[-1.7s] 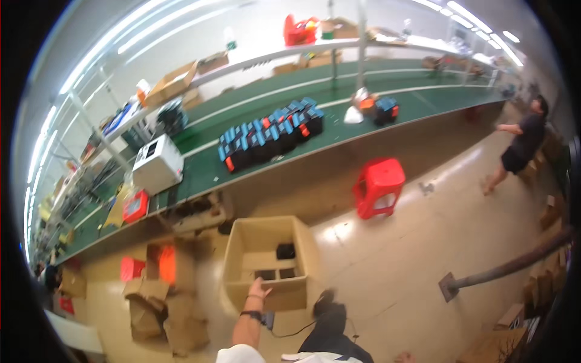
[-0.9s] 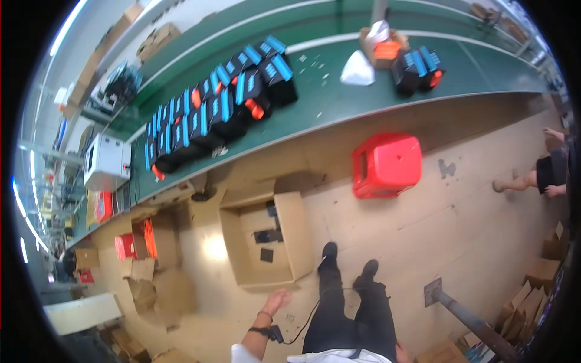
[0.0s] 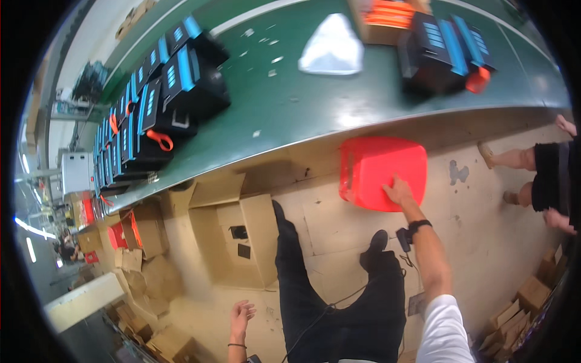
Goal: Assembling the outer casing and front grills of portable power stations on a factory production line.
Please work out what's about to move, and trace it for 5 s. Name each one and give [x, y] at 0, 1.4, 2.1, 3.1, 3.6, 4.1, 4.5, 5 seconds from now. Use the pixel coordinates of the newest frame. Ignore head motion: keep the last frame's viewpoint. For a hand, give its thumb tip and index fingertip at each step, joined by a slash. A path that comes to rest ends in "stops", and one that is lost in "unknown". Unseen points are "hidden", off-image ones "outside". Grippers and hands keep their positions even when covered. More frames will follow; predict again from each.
red plastic stool: [384, 174] [295, 217] stops
stack of black mesh grilles: [262, 189] [262, 189] [270, 191] [235, 220] [262, 187] [300, 56] [294, 55] [286, 55]
black and blue power station with orange strap: [197, 85] [197, 85] [197, 85] [197, 85] [197, 85] [197, 85] [189, 76] [211, 99]
left hand: [248, 305]/[249, 300] [242, 230]/[243, 230] [250, 197]/[243, 205] [213, 232]/[213, 227] [231, 211]/[234, 187] [212, 102]/[166, 91] [212, 82]/[183, 69] [204, 118]/[179, 100]
right hand: [381, 189]/[391, 175] [316, 181]/[317, 174] [329, 184]/[334, 179] [282, 184]/[283, 172] [239, 221]/[258, 156] [286, 48]/[318, 32] [294, 43]/[319, 25] [308, 70]/[333, 41]

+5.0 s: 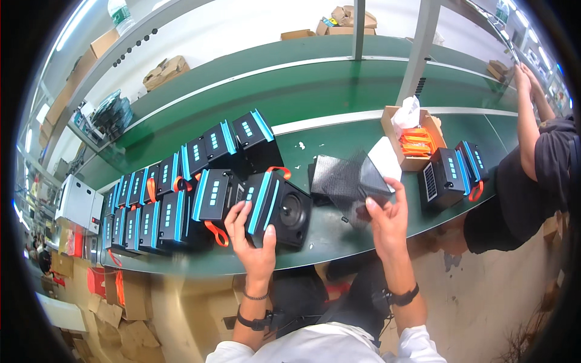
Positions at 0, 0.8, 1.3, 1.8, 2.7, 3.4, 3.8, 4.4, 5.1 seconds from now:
single black mesh grille: [356, 186] [334, 235] [327, 235] [325, 241] [337, 289] [345, 276] stops
black and blue power station with orange strap: [277, 210] [273, 236] [273, 239] [271, 236] [284, 232] stops
left hand: [272, 227]/[249, 203] [262, 258]/[233, 231] [257, 259]/[239, 236] [250, 252]/[244, 237] [326, 290]/[329, 289] [335, 270]/[340, 269] [335, 271]/[339, 270] [335, 274]/[336, 270] [336, 269]/[340, 266]
right hand: [369, 202]/[385, 178] [344, 250]/[364, 221] [337, 262]/[354, 223] [341, 255]/[344, 232] [343, 282]/[342, 278] [354, 263]/[349, 262] stops

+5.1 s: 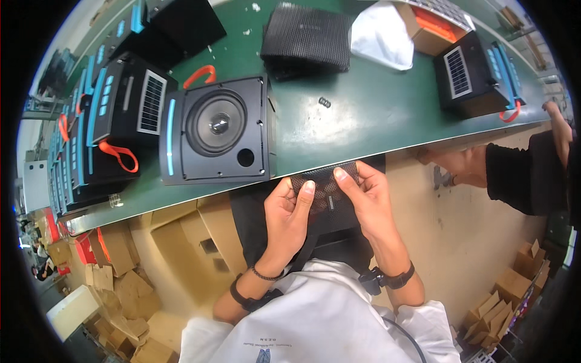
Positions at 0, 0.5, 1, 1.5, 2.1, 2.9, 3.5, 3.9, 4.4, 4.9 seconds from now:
single black mesh grille: [327, 193] [322, 216] [320, 223] [338, 210] [282, 189] [282, 188] [282, 173] [278, 172] [279, 177] [276, 180]
black and blue power station with orange strap: [218, 131] [218, 131] [218, 131] [219, 134] [236, 137] [241, 141] [248, 136] [245, 135] [248, 137] [251, 136]
left hand: [312, 184]/[318, 178] [300, 211]/[299, 210] [183, 196]/[169, 173] [203, 115]/[191, 95] [211, 185]/[201, 138] [224, 172]/[202, 143] [231, 172]/[203, 148] [227, 173]/[203, 146] [236, 185]/[204, 156] [246, 187]/[211, 160]
right hand: [338, 171]/[331, 171] [333, 211]/[335, 197] [342, 216]/[355, 188] [362, 185]/[375, 154] [305, 157]/[330, 114] [302, 152]/[324, 115] [327, 130]/[340, 122] [317, 130]/[306, 56] [321, 139]/[303, 74] [295, 158]/[304, 62]

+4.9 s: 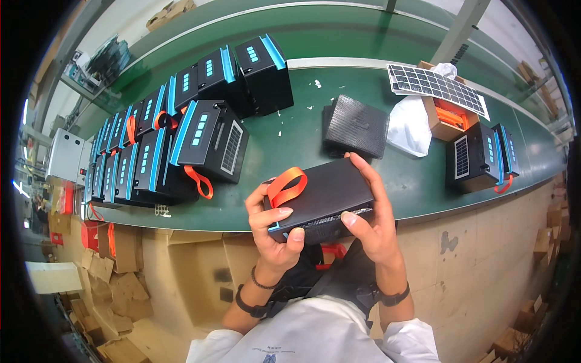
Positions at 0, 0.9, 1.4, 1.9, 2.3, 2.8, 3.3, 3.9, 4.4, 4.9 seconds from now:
left hand: [305, 231]/[284, 209] [311, 237]/[289, 215] [315, 235]/[290, 215] [311, 231]/[287, 210] [307, 229]/[282, 206] [306, 230]/[283, 204] [304, 222]/[282, 195] [302, 218]/[284, 193] [301, 232]/[276, 200] [297, 240]/[269, 209]
right hand: [342, 218]/[355, 156] [343, 221]/[357, 156] [343, 222]/[355, 155] [337, 219]/[353, 153] [365, 216]/[358, 151] [360, 210]/[356, 159] [357, 204]/[356, 160] [356, 206]/[358, 161] [351, 232]/[364, 183] [347, 247]/[367, 196]

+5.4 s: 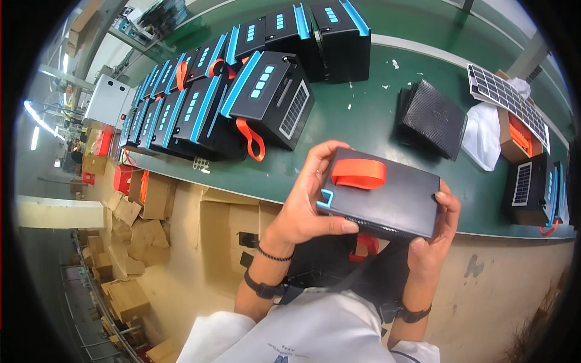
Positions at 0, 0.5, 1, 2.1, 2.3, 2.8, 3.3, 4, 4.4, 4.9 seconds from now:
single black mesh grille: [379, 231] [384, 228] [382, 227] [384, 225] [389, 226] [385, 226] [382, 225] stops
left hand: [357, 232]/[343, 141] [364, 224]/[347, 144] [364, 223]/[347, 134] [350, 218]/[352, 143] [356, 217]/[354, 148] [363, 219]/[353, 143] [361, 219]/[352, 147] [363, 216]/[371, 154] [365, 222]/[371, 160] [366, 226]/[371, 169]
right hand: [409, 245]/[435, 192] [418, 229]/[440, 179] [415, 230]/[437, 180] [421, 231]/[443, 180] [427, 229]/[444, 178] [420, 233]/[442, 182] [416, 229]/[441, 182] [384, 218]/[405, 157] [386, 221]/[400, 158] [385, 224]/[403, 159]

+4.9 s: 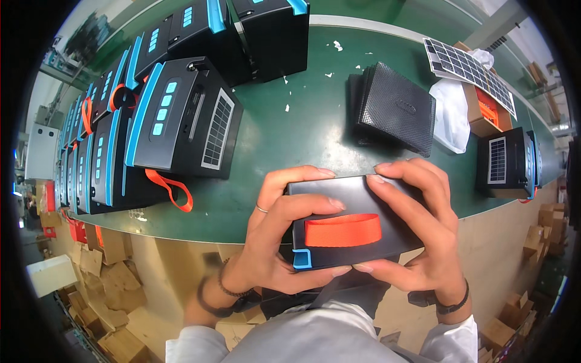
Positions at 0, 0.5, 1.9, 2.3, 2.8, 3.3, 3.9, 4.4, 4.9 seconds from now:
single black mesh grille: [361, 256] [359, 256] [358, 234] [360, 244] [362, 246] [359, 227] [297, 192] stops
black and blue power station with orange strap: [352, 222] [355, 216] [373, 199] [365, 202] [368, 201] [366, 186] [310, 189] stops
left hand: [341, 263]/[336, 203] [342, 259]/[298, 156] [342, 243]/[361, 154] [351, 250]/[280, 153] [349, 249]/[286, 159] [354, 233]/[278, 140] [267, 168]/[248, 134] [299, 227]/[244, 157] [308, 236]/[244, 162]
right hand: [364, 259]/[375, 181] [363, 255]/[376, 180] [383, 229]/[417, 151] [381, 233]/[415, 154] [383, 238]/[420, 154] [384, 222]/[406, 139] [338, 220]/[362, 143] [360, 217]/[362, 155] [338, 228]/[359, 157]

